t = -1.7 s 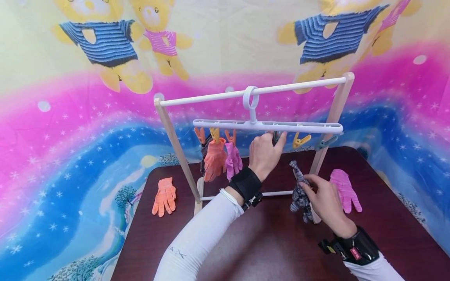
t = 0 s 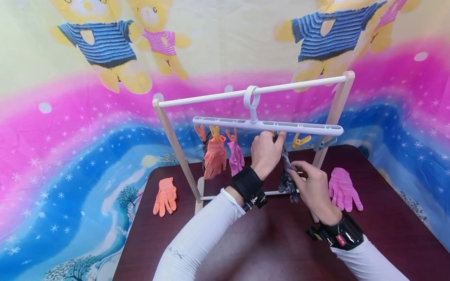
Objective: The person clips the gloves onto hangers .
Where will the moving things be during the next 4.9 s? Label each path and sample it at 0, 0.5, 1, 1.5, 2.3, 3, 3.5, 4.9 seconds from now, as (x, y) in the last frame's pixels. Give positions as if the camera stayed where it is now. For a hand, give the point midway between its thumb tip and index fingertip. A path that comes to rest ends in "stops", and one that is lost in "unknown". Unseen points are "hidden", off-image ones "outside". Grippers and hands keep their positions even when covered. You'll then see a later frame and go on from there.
gray striped knit glove: (287, 176) (286, 177) (285, 174) (285, 174) (285, 175) (283, 175) (281, 175) (280, 167)
left hand: (283, 139) (282, 141) (283, 141) (285, 142) (288, 144) (290, 143) (292, 145) (284, 160)
right hand: (292, 168) (290, 164) (288, 158) (288, 158) (287, 158) (287, 161) (288, 165) (283, 180)

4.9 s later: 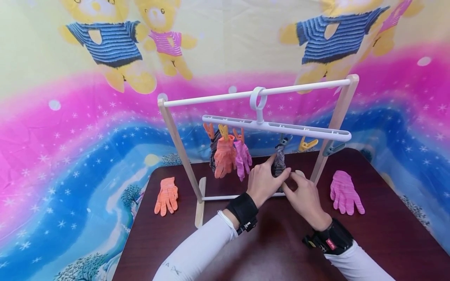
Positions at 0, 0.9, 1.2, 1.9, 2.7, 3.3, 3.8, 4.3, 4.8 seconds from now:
left hand: (286, 161) (277, 176) (275, 182) (265, 200) (251, 219) (241, 228) (235, 231) (228, 232) (216, 230)
right hand: (285, 181) (285, 197) (285, 196) (287, 206) (287, 220) (281, 227) (275, 234) (265, 237) (259, 241)

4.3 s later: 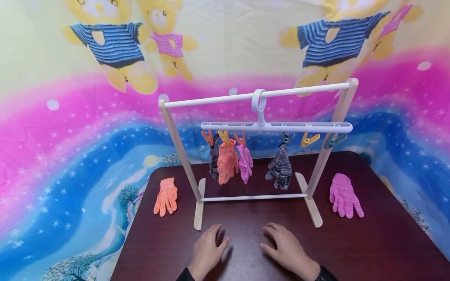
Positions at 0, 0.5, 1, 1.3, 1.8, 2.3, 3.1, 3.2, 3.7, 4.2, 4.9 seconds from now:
orange glove: (166, 196) (166, 196) (166, 196) (166, 196) (166, 196) (166, 196) (167, 192) (166, 194) (168, 199) (170, 204) (178, 213)
left hand: (227, 233) (215, 231) (196, 221) (188, 216) (172, 200) (175, 191) (173, 199) (172, 201) (175, 203) (179, 208) (183, 217)
right hand: (264, 238) (258, 242) (250, 239) (244, 237) (238, 235) (234, 233) (232, 232) (233, 232) (236, 234) (236, 236) (235, 238)

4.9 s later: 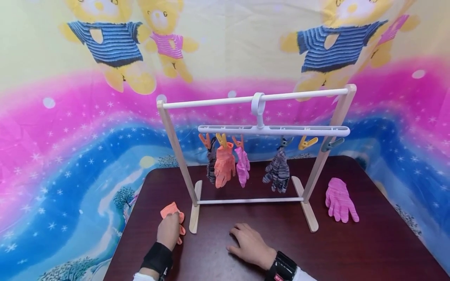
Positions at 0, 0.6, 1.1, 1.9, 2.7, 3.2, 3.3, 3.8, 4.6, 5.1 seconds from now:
orange glove: (174, 215) (177, 221) (187, 226) (211, 228) (229, 227) (242, 223) (245, 223) (258, 221) (270, 216) (274, 214)
left hand: (178, 220) (179, 225) (188, 228) (213, 230) (230, 228) (243, 223) (245, 223) (257, 222) (270, 221) (272, 220)
right hand: (231, 241) (221, 246) (220, 252) (227, 248) (244, 238) (258, 227) (261, 225) (280, 214) (299, 181) (304, 159)

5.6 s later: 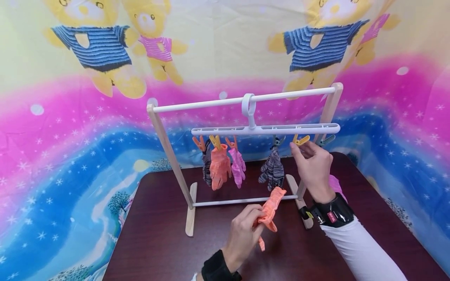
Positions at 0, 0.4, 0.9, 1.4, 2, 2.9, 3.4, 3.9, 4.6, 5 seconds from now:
orange glove: (269, 212) (271, 211) (279, 211) (285, 200) (283, 181) (274, 171) (276, 167) (280, 167) stops
white plastic clip hanger: (252, 130) (252, 129) (251, 129) (249, 129) (249, 133) (249, 133) (248, 133) (241, 133) (239, 132) (239, 130)
left hand: (269, 219) (269, 219) (277, 220) (282, 209) (283, 192) (275, 179) (276, 174) (281, 173) (287, 177) (288, 184)
right hand: (297, 142) (296, 138) (295, 136) (292, 136) (289, 141) (292, 143) (291, 145) (289, 146) (286, 143) (285, 142)

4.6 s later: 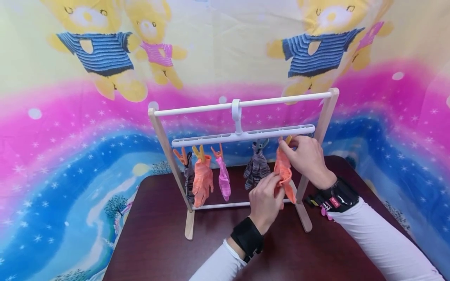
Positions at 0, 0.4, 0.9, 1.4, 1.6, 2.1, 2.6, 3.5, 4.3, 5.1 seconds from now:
left hand: (286, 180) (288, 186) (288, 188) (278, 197) (272, 198) (262, 203) (253, 213) (256, 221) (275, 234) (288, 247)
right hand: (285, 146) (284, 145) (284, 146) (291, 155) (292, 160) (292, 176) (290, 201) (296, 214) (310, 208) (325, 196)

